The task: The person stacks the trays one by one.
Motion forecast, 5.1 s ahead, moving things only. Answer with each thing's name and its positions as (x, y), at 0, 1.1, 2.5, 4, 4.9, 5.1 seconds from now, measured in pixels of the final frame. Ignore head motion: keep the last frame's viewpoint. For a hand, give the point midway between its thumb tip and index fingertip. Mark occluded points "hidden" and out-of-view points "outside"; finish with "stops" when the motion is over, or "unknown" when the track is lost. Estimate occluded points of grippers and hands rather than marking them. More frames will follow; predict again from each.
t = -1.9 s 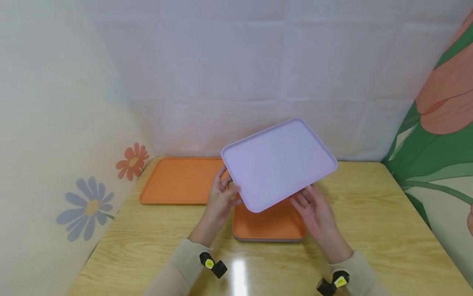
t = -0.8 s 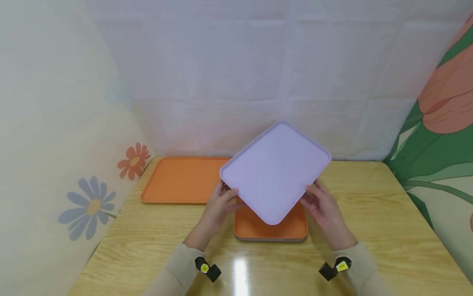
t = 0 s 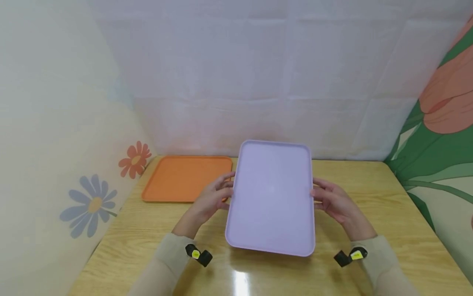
left hand: (221, 181) (226, 180) (224, 181) (218, 183) (162, 174) (157, 173)
right hand: (292, 184) (288, 179) (282, 181) (281, 185) stops

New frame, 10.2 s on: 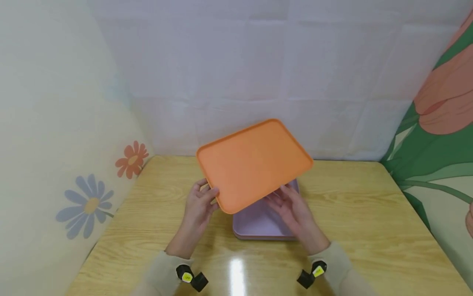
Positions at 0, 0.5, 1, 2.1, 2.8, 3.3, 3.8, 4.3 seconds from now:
orange plastic tray: (253, 164) (258, 163) (259, 179) (265, 199) (269, 197) (270, 193) (269, 190) hidden
left hand: (200, 182) (208, 185) (197, 181) (214, 188) (220, 186) (221, 182) (222, 179) unknown
right hand: (264, 182) (268, 179) (275, 183) (282, 185) (286, 184) (286, 180) (284, 177) unknown

